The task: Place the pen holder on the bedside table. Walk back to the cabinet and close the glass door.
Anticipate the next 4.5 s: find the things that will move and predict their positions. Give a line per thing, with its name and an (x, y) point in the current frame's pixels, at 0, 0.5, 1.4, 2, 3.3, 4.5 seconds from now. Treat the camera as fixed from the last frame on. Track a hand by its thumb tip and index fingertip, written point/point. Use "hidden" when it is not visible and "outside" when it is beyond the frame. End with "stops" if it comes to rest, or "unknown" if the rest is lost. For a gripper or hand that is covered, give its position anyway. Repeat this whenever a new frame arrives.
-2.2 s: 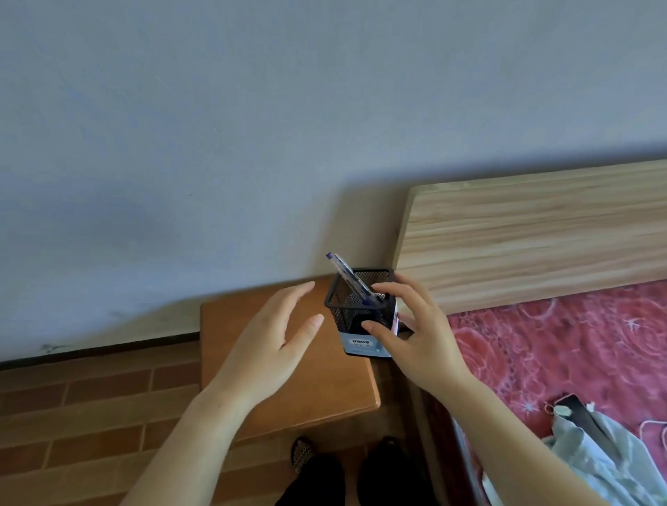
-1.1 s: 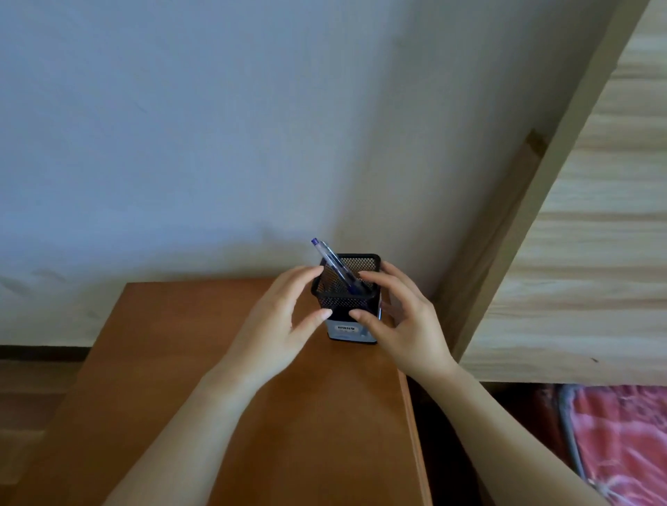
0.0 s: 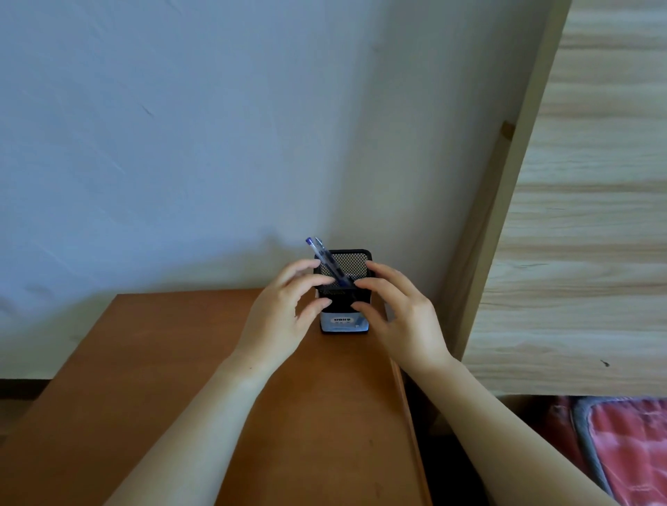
black mesh pen holder with pens: (344, 292) (347, 283) outside outside hidden hidden
left hand: (326, 299)/(330, 281) (330, 290)/(335, 272) outside/(301, 5) unknown
right hand: (359, 302)/(358, 281) (361, 294)/(358, 272) (410, 23)/(421, 19) unknown

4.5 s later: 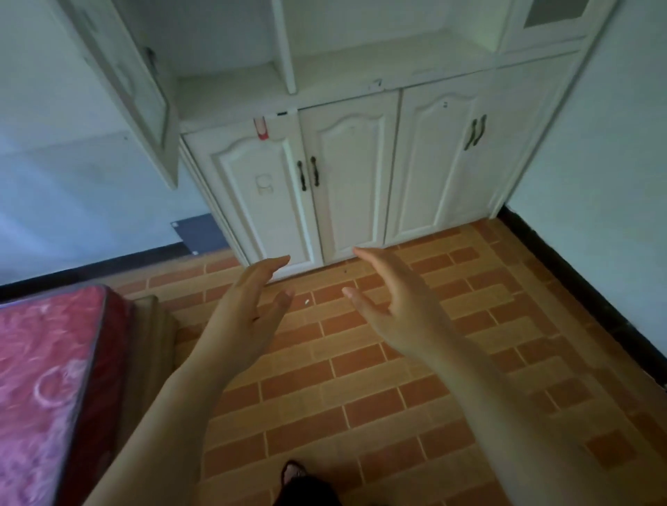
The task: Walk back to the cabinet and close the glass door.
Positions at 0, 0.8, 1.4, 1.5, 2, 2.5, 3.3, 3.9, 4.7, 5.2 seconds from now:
white-framed glass cabinet door: (125, 73) (125, 73) (125, 73) (125, 73) (125, 73) outside outside outside outside outside
left hand: (292, 287)/(292, 253) (121, 104)/(120, 77) outside outside outside outside outside outside outside outside
right hand: (343, 288)/(349, 245) (182, 119)/(186, 88) outside outside outside outside outside outside outside outside

